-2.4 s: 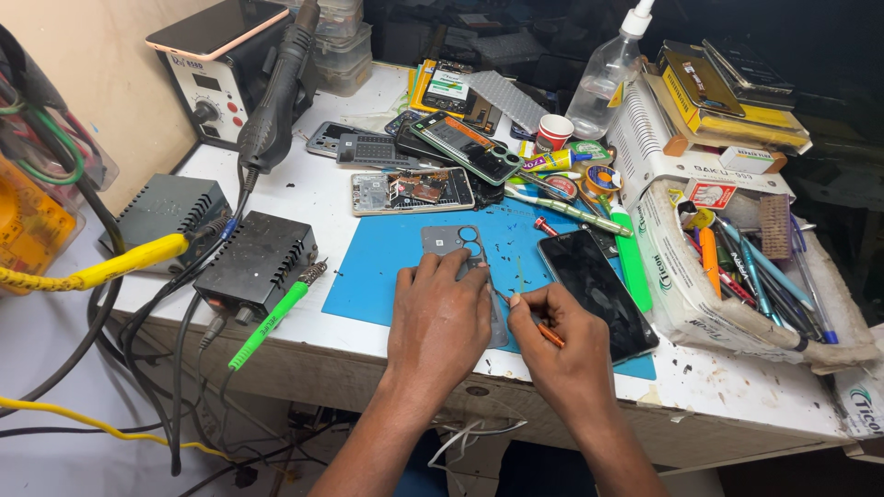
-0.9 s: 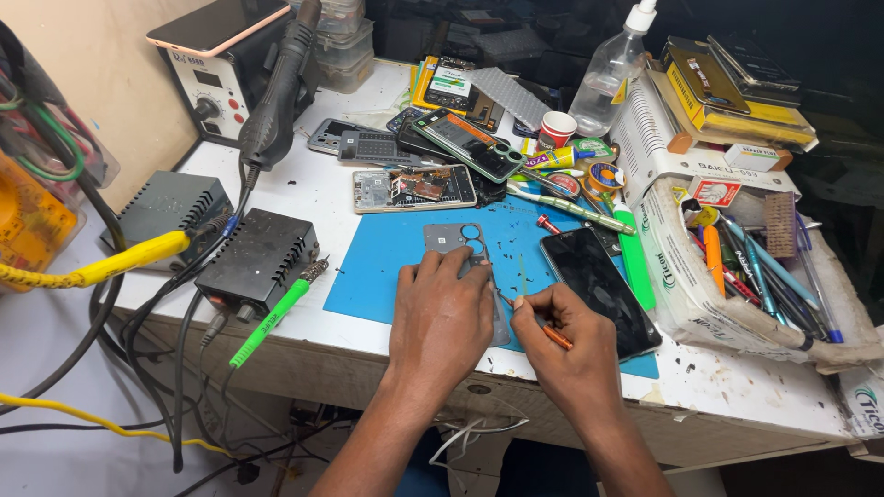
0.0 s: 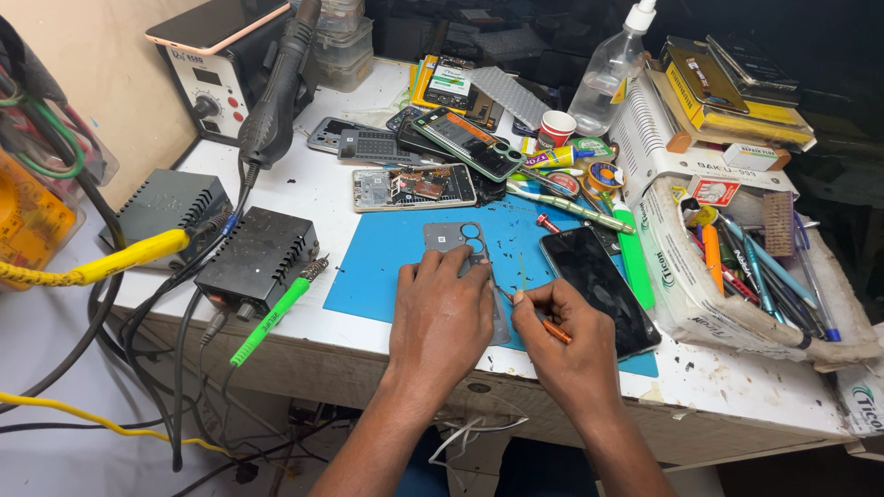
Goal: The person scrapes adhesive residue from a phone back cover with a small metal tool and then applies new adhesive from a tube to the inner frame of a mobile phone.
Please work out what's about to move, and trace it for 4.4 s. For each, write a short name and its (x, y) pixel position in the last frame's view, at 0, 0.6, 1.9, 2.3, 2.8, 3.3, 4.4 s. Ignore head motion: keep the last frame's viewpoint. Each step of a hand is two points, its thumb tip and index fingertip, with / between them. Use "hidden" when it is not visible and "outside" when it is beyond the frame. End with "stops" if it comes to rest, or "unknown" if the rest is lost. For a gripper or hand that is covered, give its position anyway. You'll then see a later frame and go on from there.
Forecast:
copper-handled metal scraper tool: (536, 315) (533, 311) (549, 321) (554, 314) (593, 319) (592, 323) (530, 325)
left hand: (486, 288)/(482, 269) (487, 289)/(484, 268) (490, 276)/(493, 272) (480, 290)/(482, 264) (492, 283)/(505, 260) (526, 244)/(517, 225) (471, 288)/(470, 267)
right hand: (519, 300)/(521, 311) (513, 296)/(519, 308) (530, 299)/(530, 313) (538, 294)/(534, 289) (588, 299)/(583, 289) (576, 304)/(580, 290) (512, 315)/(515, 310)

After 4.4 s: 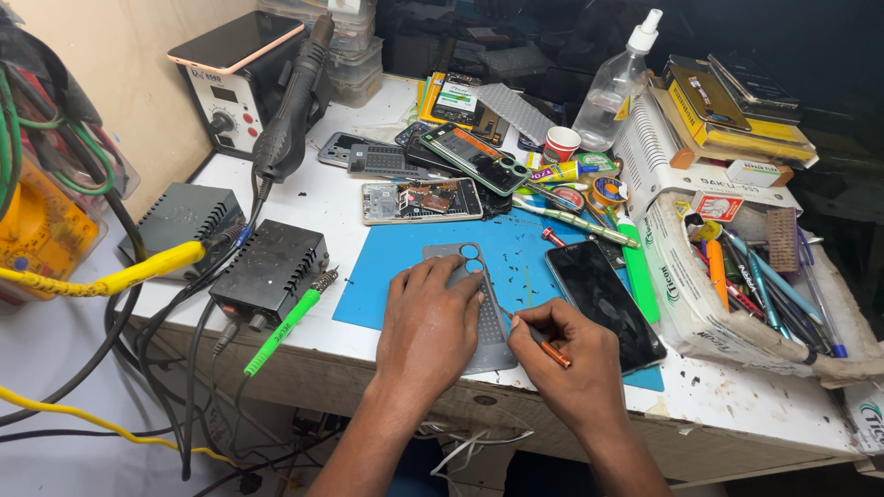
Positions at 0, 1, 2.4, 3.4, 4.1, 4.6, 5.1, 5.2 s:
copper-handled metal scraper tool: (535, 335) (534, 335) (525, 331) (516, 306) (570, 289) (563, 303) (533, 325) (532, 325)
right hand: (517, 325)/(520, 321) (514, 325)/(519, 316) (507, 317)/(515, 318) (498, 304)/(501, 295) (535, 273)/(556, 273) (539, 294)/(546, 279) (515, 317)/(517, 317) (514, 316)/(516, 317)

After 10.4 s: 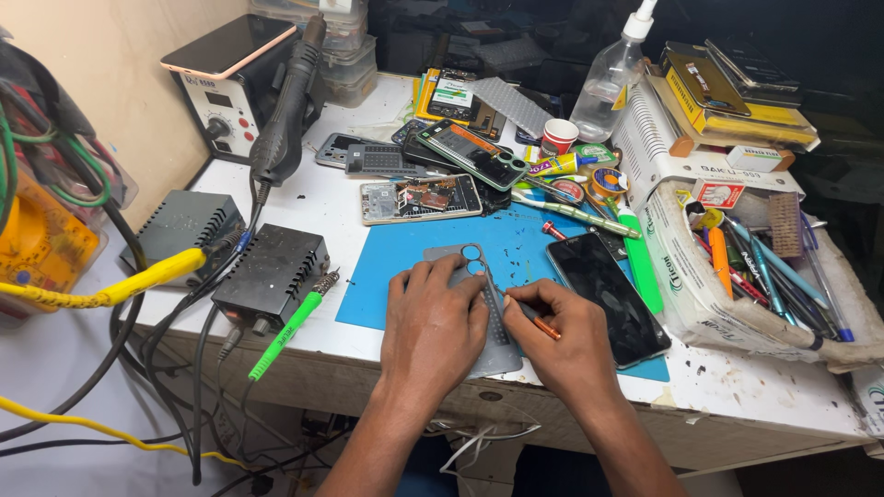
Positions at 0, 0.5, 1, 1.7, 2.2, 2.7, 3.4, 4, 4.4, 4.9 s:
copper-handled metal scraper tool: (528, 312) (529, 315) (531, 315) (528, 310) (537, 303) (550, 290) (569, 270) (530, 309) (524, 313) (523, 307)
right hand: (509, 309)/(512, 303) (508, 309)/(513, 302) (511, 309)/(513, 304) (507, 301)/(511, 299) (515, 290)/(514, 275) (500, 285)/(503, 274) (546, 266)/(547, 237) (512, 300)/(516, 300) (505, 303)/(513, 301) (501, 297)/(509, 297)

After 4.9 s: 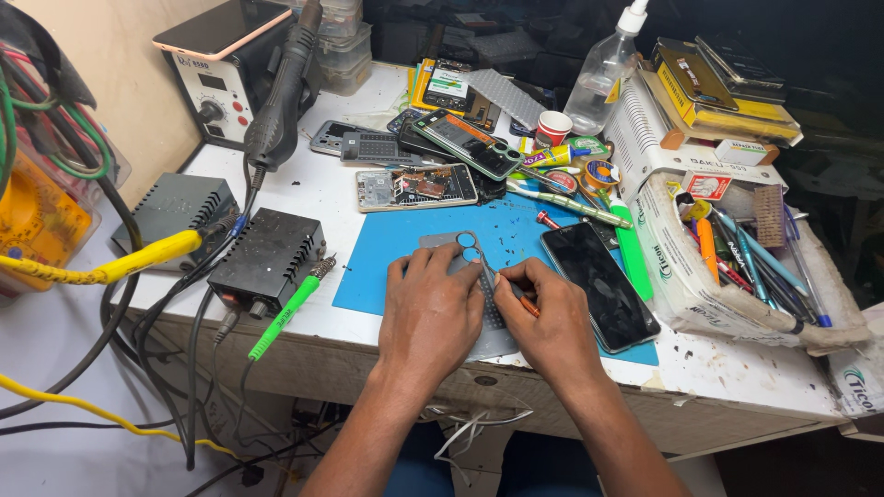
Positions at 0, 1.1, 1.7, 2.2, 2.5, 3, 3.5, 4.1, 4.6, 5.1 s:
copper-handled metal scraper tool: (518, 293) (516, 278) (539, 276) (560, 291) (546, 296) (572, 291) (578, 298) (596, 293) (530, 295) (532, 272)
left hand: (476, 290)/(477, 268) (475, 288)/(476, 268) (475, 289)/(475, 268) (471, 285)/(462, 248) (497, 273)/(508, 242) (506, 253)/(508, 254) (526, 255)/(526, 258) (551, 237)/(537, 246) (484, 296)/(471, 267) (483, 299)/(468, 271)
right hand: (497, 282)/(505, 283) (499, 272)/(504, 267) (519, 265)/(524, 255) (547, 273)/(544, 267) (526, 278)/(525, 277) (564, 272)/(553, 273) (572, 279)/(561, 281) (592, 274)/(589, 266) (514, 285)/(517, 283) (511, 267)/(506, 257)

